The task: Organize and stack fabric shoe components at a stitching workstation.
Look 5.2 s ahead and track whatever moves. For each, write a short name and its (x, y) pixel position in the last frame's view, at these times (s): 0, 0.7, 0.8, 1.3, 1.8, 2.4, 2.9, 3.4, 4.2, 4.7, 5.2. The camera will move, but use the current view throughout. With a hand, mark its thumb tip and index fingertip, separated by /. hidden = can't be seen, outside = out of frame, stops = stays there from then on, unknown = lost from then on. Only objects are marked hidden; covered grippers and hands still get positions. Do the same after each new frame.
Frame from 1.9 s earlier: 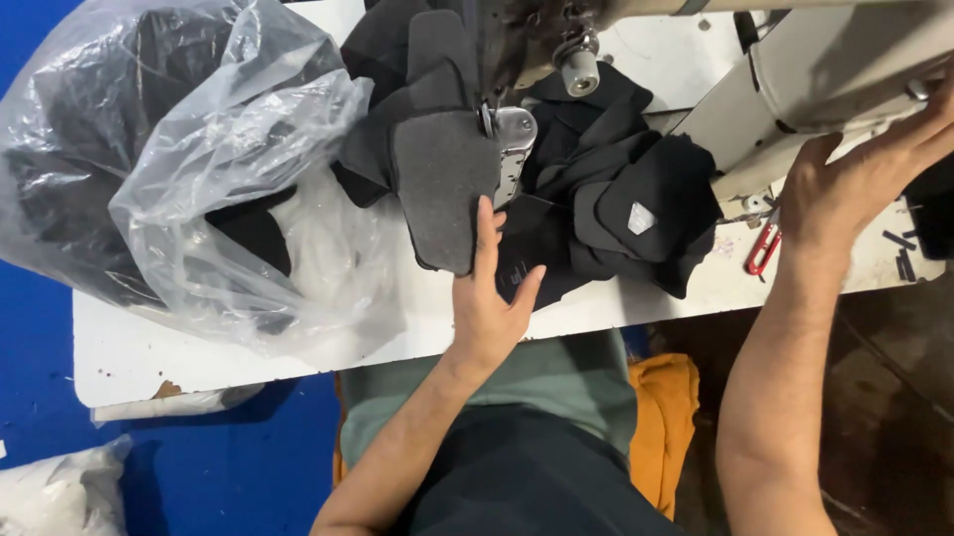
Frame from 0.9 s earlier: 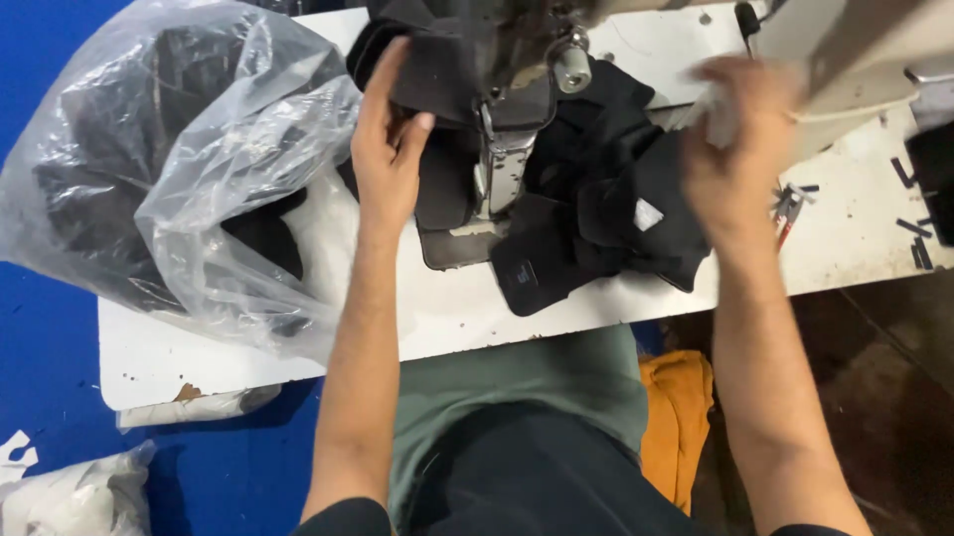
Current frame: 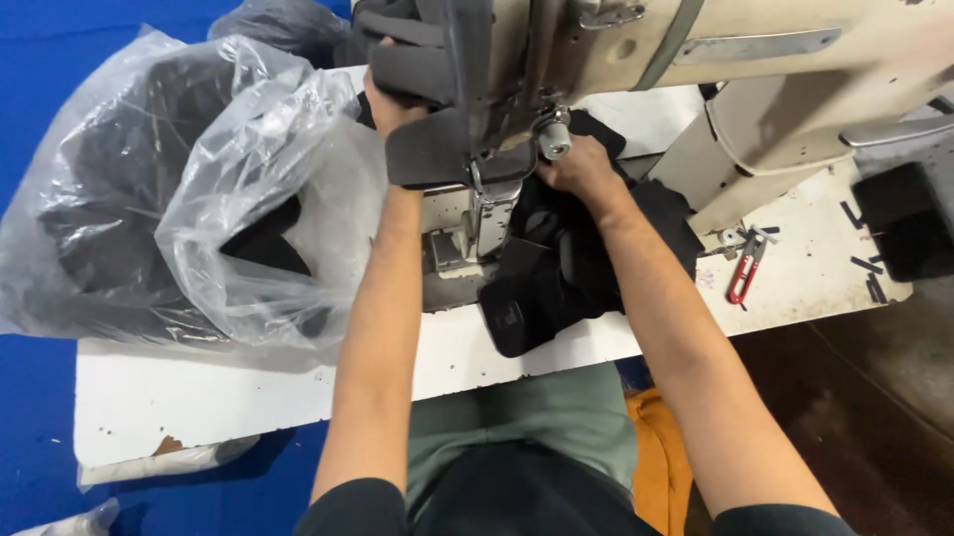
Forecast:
bunch of stitched black shoe tongues: (410, 63) (392, 99) stops
gray foam shoe tongue piece: hidden hidden hidden hidden (297, 291) (367, 324) (399, 318) (291, 330) (440, 308) (463, 317) (466, 319)
black fabric shoe tongue with logo: hidden hidden hidden (669, 236) (669, 213) (478, 327) (484, 306) (392, 299) (490, 311) (491, 309) hidden
gray foam shoe tongue piece: hidden hidden hidden hidden hidden hidden (402, 271) (371, 279) stops
left hand: (420, 93)/(385, 58) (454, 311)/(442, 285) (441, 363)/(425, 336) (381, 344)/(356, 316) (308, 310)/(302, 307) (432, 321)/(440, 308) (405, 299)/(387, 278) (244, 344)/(209, 342) (442, 362)/(434, 345) (464, 358)/(460, 338) (466, 361)/(472, 333)
right hand: (535, 163)/(546, 152) (538, 135)/(535, 123) (546, 101)/(542, 76) (596, 67)/(593, 52) (746, 222)/(709, 225) (501, 349)/(501, 316) (502, 336)/(502, 304) (392, 302)/(385, 273) (506, 333)/(499, 318) stops

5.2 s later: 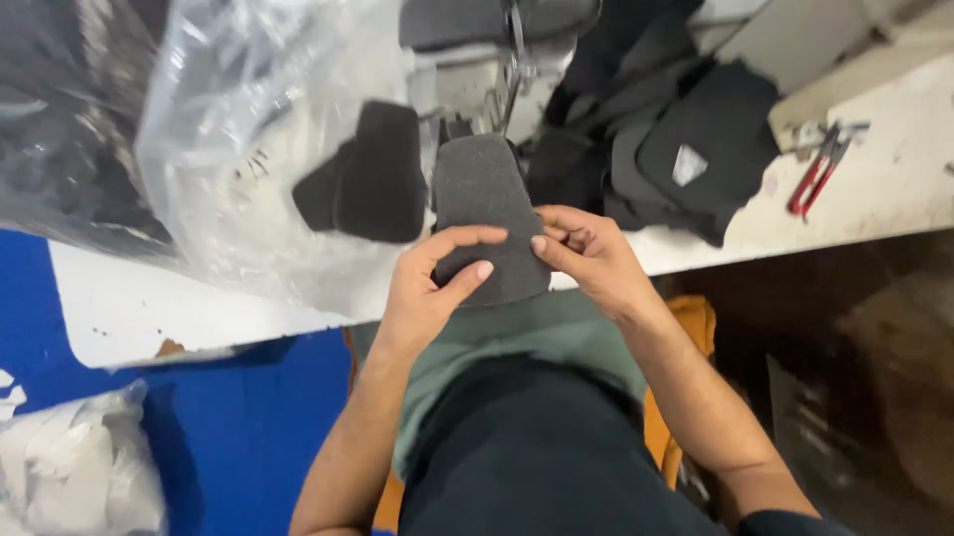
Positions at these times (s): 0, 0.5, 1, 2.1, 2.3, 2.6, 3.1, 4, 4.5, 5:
gray foam shoe tongue piece: (487, 220) (466, 66) (454, 34) (430, 109) (430, 99) (422, 65) (409, 48) (452, 78) (485, 5) (473, 16)
left hand: (487, 271)/(496, 239) (477, 124)/(470, 41) (454, 95)/(466, 45) (481, 159)/(456, 101) (480, 146)/(454, 90) (478, 109)/(448, 49) (484, 116)/(439, 48) (580, 163)/(512, 81) (453, 37)/outside (348, 251)/(319, 224)
right hand: (536, 241)/(519, 216) (538, 78)/outside (856, 57)/outside outside (938, 50)/outside (934, 50)/outside (946, 20)/outside (930, 27)/outside outside outside

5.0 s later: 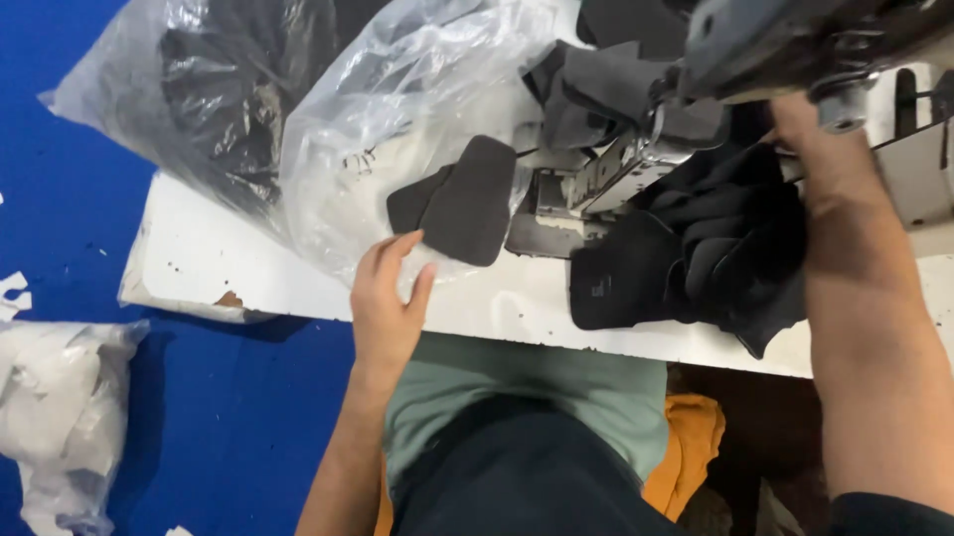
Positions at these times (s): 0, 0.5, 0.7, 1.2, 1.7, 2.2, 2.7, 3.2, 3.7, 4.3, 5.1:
gray foam shoe tongue piece: (471, 203) (454, 205) (460, 211) (429, 223) (549, 278) (546, 281) (592, 218) (597, 143) (617, 127) (607, 88) (573, 174)
black fabric shoe tongue with logo: (753, 122) (759, 124) (821, 110) (549, 280) (581, 281) (579, 282) hidden hidden hidden hidden hidden
gray foam shoe tongue piece: (413, 204) (423, 204) (418, 204) (489, 246) (510, 270) stops
left hand: (430, 266)/(416, 234) (459, 239)/(420, 203) (445, 232)/(423, 217) (404, 248)/(369, 215) (535, 320)/(535, 292) (531, 322)/(531, 294) (577, 263)/(588, 214) (560, 187)/(581, 139) (577, 165)/(602, 114) (575, 131)/(593, 75) (585, 210)/(573, 151)
right hand: (730, 134)/(760, 90) (776, 145)/(783, 83) (867, 94)/(870, 87) (579, 315)/(578, 284) (572, 318)/(564, 293) (558, 315)/(556, 295) (629, 243)/(661, 175) outside outside outside outside

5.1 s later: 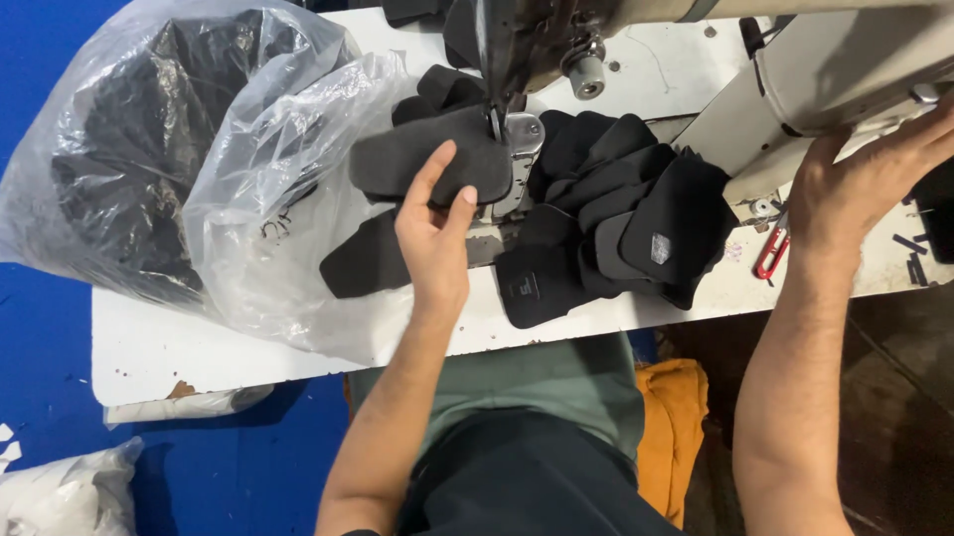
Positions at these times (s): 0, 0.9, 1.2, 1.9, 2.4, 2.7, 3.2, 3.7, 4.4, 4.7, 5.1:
gray foam shoe tongue piece: (432, 161) (438, 170) (462, 185) (453, 143) (493, 129) stops
gray foam shoe tongue piece: (370, 256) (370, 256) (370, 256) (370, 256) (370, 256) (381, 260) (395, 267) (464, 279) (496, 275) (495, 277) (485, 269)
black fabric shoe tongue with logo: (675, 220) (675, 220) (675, 220) (675, 220) (673, 235) (670, 232) (542, 277) (510, 278) (524, 270) (525, 274) (521, 259)
left hand: (474, 192)/(449, 146) (513, 246)/(459, 184) (558, 260)/(495, 191) (521, 203)/(480, 148) (438, 246)/(414, 214) (341, 286)/(330, 266) (388, 257)/(397, 246) (461, 307)/(424, 250) (486, 302)/(480, 280) (486, 302)/(480, 280) (471, 312)/(462, 271)
right hand: (849, 133)/(953, 92) (794, 130)/(893, 105) (831, 139)/(951, 76) (825, 160)/(898, 105) (678, 277)/(720, 252) (681, 269)/(720, 263) (569, 306)/(570, 280) (528, 310)/(523, 283) (535, 300)/(522, 286) (523, 307)/(517, 290) (526, 295)/(515, 277)

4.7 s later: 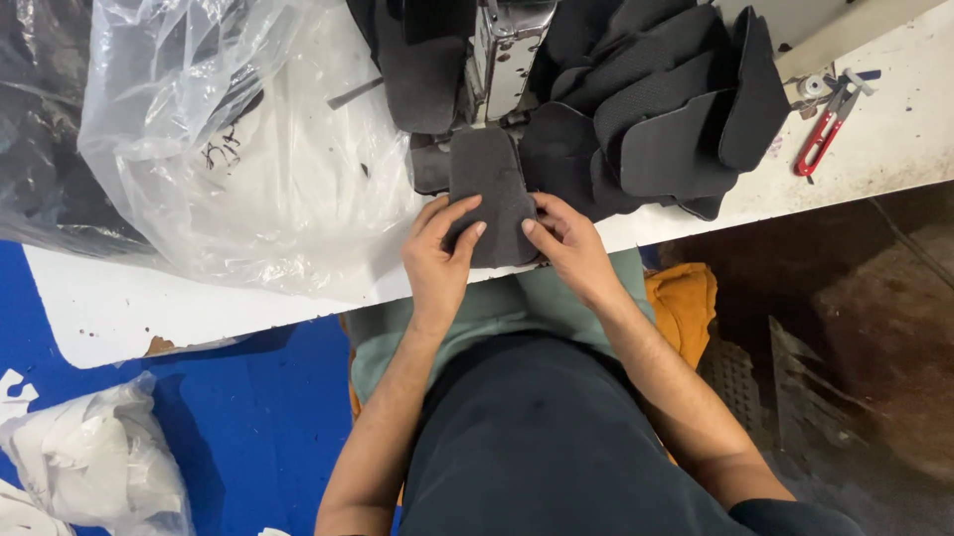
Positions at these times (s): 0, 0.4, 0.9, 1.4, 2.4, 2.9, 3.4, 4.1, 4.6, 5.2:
gray foam shoe tongue piece: (490, 199) (479, 195) (429, 120) outside outside (376, 40) (371, 3) (381, 11) (381, 11) (376, 2)
left hand: (481, 225)/(472, 199) (464, 245)/(447, 193) (465, 180)/(437, 114) (425, 74)/outside (417, 54)/outside (469, 99)/(422, 35) (465, 76)/(438, 12) (471, 65)/(444, 13) (474, 65)/(479, 54) (483, 47)/(485, 36)
right hand: (525, 225)/(517, 204) (529, 215)/(515, 191) (510, 123)/(534, 5) outside outside outside outside outside outside outside

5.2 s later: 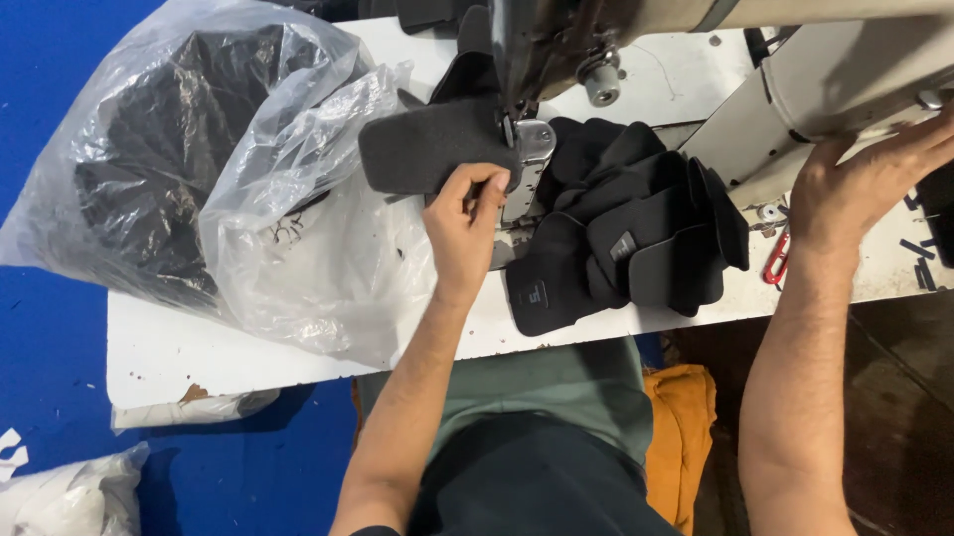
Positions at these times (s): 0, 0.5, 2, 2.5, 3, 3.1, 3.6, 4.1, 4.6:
clear plastic bag of dark foam pieces: (219, 171) (219, 171) (219, 171) (219, 171) (219, 171) (219, 171) (214, 180) (252, 198) (230, 237)
gray foam shoe tongue piece: (438, 149) (430, 148) (459, 172) (471, 90) (452, 122) stops
small bunch of dark foam pieces: hidden hidden hidden hidden hidden hidden (301, 157) (363, 205) (356, 239)
left hand: (502, 178)/(504, 172) (493, 184)/(451, 128) (562, 254)/(498, 190) (457, 130)/(420, 75) (469, 138)/(474, 121) (461, 152)/(463, 139) (278, 157)/(255, 140) (342, 209)/(336, 203) (307, 204)/(318, 177)
right hand: (855, 140)/outside (840, 143)/(927, 97) (828, 143)/(902, 101) (856, 142)/(927, 80) (556, 378)/(526, 365) (544, 390)/(516, 378) (509, 394)/(478, 383) (522, 397)/(497, 388) (426, 370)/(394, 341)

